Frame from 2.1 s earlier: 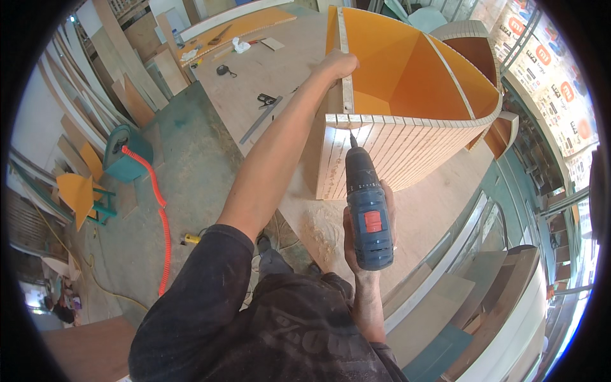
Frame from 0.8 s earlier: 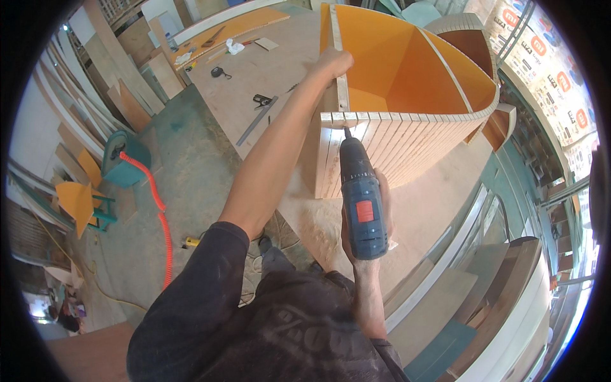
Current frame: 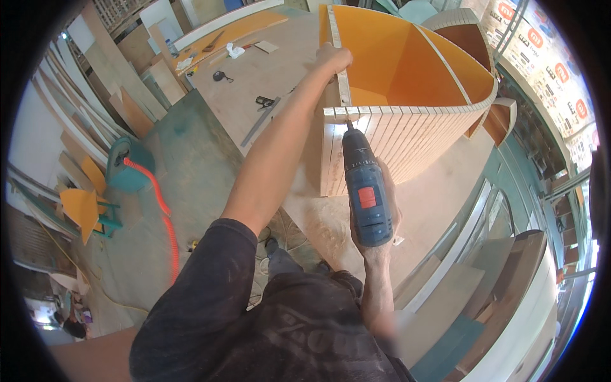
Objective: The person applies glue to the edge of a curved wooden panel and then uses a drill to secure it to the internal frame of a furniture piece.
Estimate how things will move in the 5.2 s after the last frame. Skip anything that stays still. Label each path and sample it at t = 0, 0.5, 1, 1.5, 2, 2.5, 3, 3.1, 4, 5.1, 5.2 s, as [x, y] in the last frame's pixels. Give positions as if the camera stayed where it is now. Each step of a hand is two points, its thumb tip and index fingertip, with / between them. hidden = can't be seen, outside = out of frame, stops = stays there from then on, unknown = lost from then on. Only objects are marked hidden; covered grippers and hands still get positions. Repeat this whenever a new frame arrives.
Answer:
blue cordless drill: [366, 189] [362, 236] [343, 223] [338, 223] [342, 219] [338, 218] [339, 221] [340, 223] hidden [336, 226] [336, 225]
curved wooden cabinet with orange interior: [402, 100] [402, 111] [388, 118] [389, 116] [388, 117] [388, 115] [391, 116] [389, 118] [376, 91] [379, 131] [380, 129]
left hand: [346, 61]/[334, 53] [352, 62]/[346, 57] [344, 54]/[348, 52] [346, 56]/[349, 56] [344, 55]/[346, 55] [339, 55]/[337, 54] [343, 57]/[338, 61] [339, 61]/[333, 65] [350, 62]/[350, 58] [340, 58]/[334, 60] [340, 58]/[335, 60]
right hand: [358, 195]/[379, 160] [348, 237]/[377, 215] [330, 223]/[354, 207] [330, 226]/[352, 205] [336, 221]/[354, 199] [334, 220]/[351, 199] [338, 221]/[353, 200] [338, 223]/[353, 203] [339, 236]/[347, 221] [337, 226]/[343, 216] [337, 226]/[343, 216]

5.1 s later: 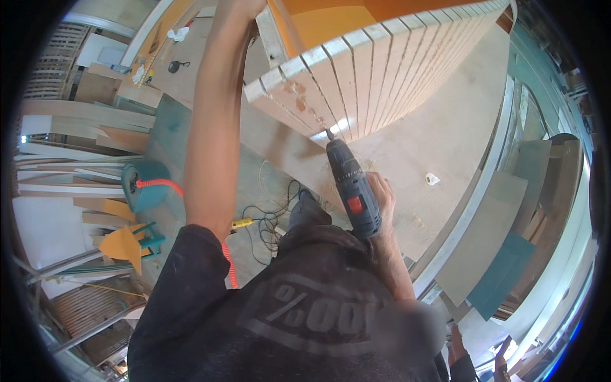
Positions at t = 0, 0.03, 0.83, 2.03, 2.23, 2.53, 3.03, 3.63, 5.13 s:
curved wooden cabinet with orange interior: [368, 57] [368, 54] [370, 43] [325, 69] [328, 66] [330, 65] [328, 67] [329, 67] [381, 35]
right hand: [354, 192]/[358, 177] [354, 191]/[358, 177] [356, 187]/[360, 172] [334, 190]/[332, 187] [333, 189]/[332, 187] [330, 189]/[330, 188] [330, 185]/[330, 184] [327, 187]/[328, 186] [336, 188]/[333, 189]

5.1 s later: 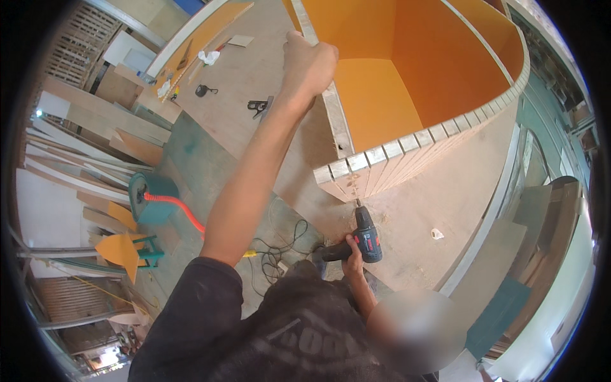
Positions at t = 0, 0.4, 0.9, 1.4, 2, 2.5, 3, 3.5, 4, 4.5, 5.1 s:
blue cordless drill: [365, 239] [366, 239] [355, 251] [363, 250] [368, 241] [388, 275] [314, 235] [223, 172] [211, 112] [213, 98] [196, 127]
curved wooden cabinet with orange interior: [406, 95] [417, 99] [441, 133] [448, 135] [406, 119] [375, 74] stops
left hand: [327, 52]/[303, 41] [331, 57]/[309, 49] [347, 76]/[338, 68] [358, 87]/[354, 91] [325, 31]/[298, 26] [278, 78]/[302, 77] [258, 213]/[273, 216] [193, 169]/[202, 172] [201, 125]/[208, 129] [190, 102]/[193, 105] [179, 78]/[177, 76]
right hand: [350, 236]/[347, 237] [351, 237]/[346, 234] [352, 240]/[347, 234] [353, 240]/[351, 232] [352, 242]/[353, 243] [367, 281]/[369, 274] [301, 253]/[303, 247] [215, 187]/[218, 183] [204, 122]/[208, 122] [207, 102]/[213, 104] [193, 125]/[198, 129]

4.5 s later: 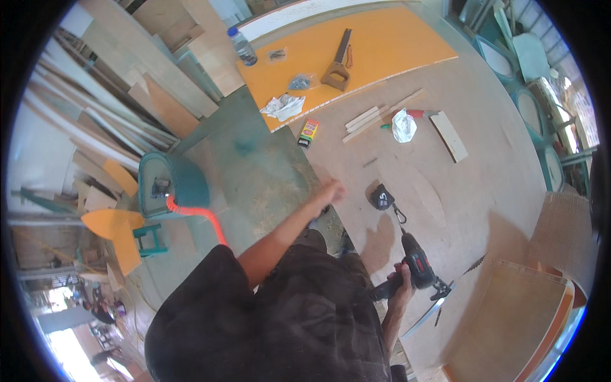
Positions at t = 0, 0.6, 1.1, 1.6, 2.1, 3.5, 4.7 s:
blue cordless drill: [415, 265] [378, 298] [368, 307] [329, 342] [310, 379] outside outside
small clear bag of screws: [300, 82] [312, 85] [343, 104] [437, 219] [463, 243] [433, 237] [433, 237]
left hand: [339, 181]/[343, 188] [312, 90]/[309, 82] [345, 98]/[342, 98] [437, 214]/[439, 209] [461, 251]/[466, 243] [431, 380]/[433, 374] [353, 173]/[335, 167]
right hand: [406, 266]/[405, 263] [379, 299]/[374, 291] [367, 307]/[364, 299] [329, 336]/[331, 331] [312, 379]/[315, 371] outside outside

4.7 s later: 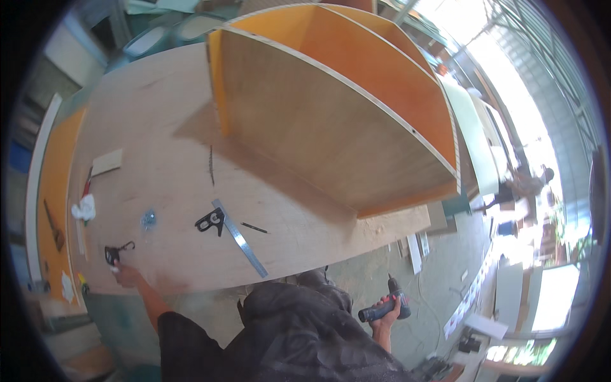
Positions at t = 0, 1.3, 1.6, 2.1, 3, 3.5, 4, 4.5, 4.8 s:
blue cordless drill: [395, 301] [389, 305] [395, 305] [435, 262] [464, 248] [468, 245] [463, 251] [456, 237] [454, 233]
curved wooden cabinet with orange interior: [339, 110] [339, 110] [339, 110] [339, 110] [365, 128] [375, 140] [387, 143] [397, 146] [390, 143]
small white scrap: [115, 270] [119, 274] [122, 281] stops
left hand: [115, 257]/[113, 267] [122, 266]/[111, 276] [127, 278]/[122, 285] [461, 109]/[436, 88] [442, 153]/[434, 146] [436, 199]/[434, 187] [448, 191]/[441, 176] [462, 185]/[451, 172] [472, 135]/[451, 132]
right hand: [401, 300]/[390, 301] [394, 300]/[385, 301] [400, 302]/[390, 301] [439, 264]/[430, 258] [463, 255]/[455, 247] [470, 257]/[456, 246] [455, 263]/[451, 252] [447, 243]/[468, 221] [446, 240]/[466, 220]

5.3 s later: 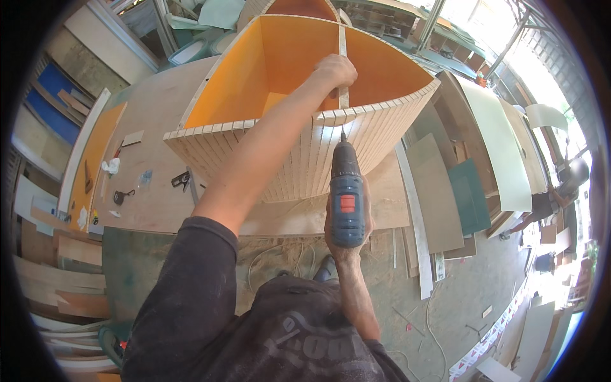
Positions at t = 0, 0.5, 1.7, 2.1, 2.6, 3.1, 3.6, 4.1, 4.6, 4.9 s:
left hand: [337, 78]/[335, 79] [343, 67]/[336, 77] [336, 68]/[334, 77] [344, 64]/[332, 79] [338, 67]/[334, 76] [339, 67]/[335, 78] [338, 66]/[334, 78] [341, 65]/[334, 79] [343, 69]/[335, 77] [343, 70]/[334, 76]

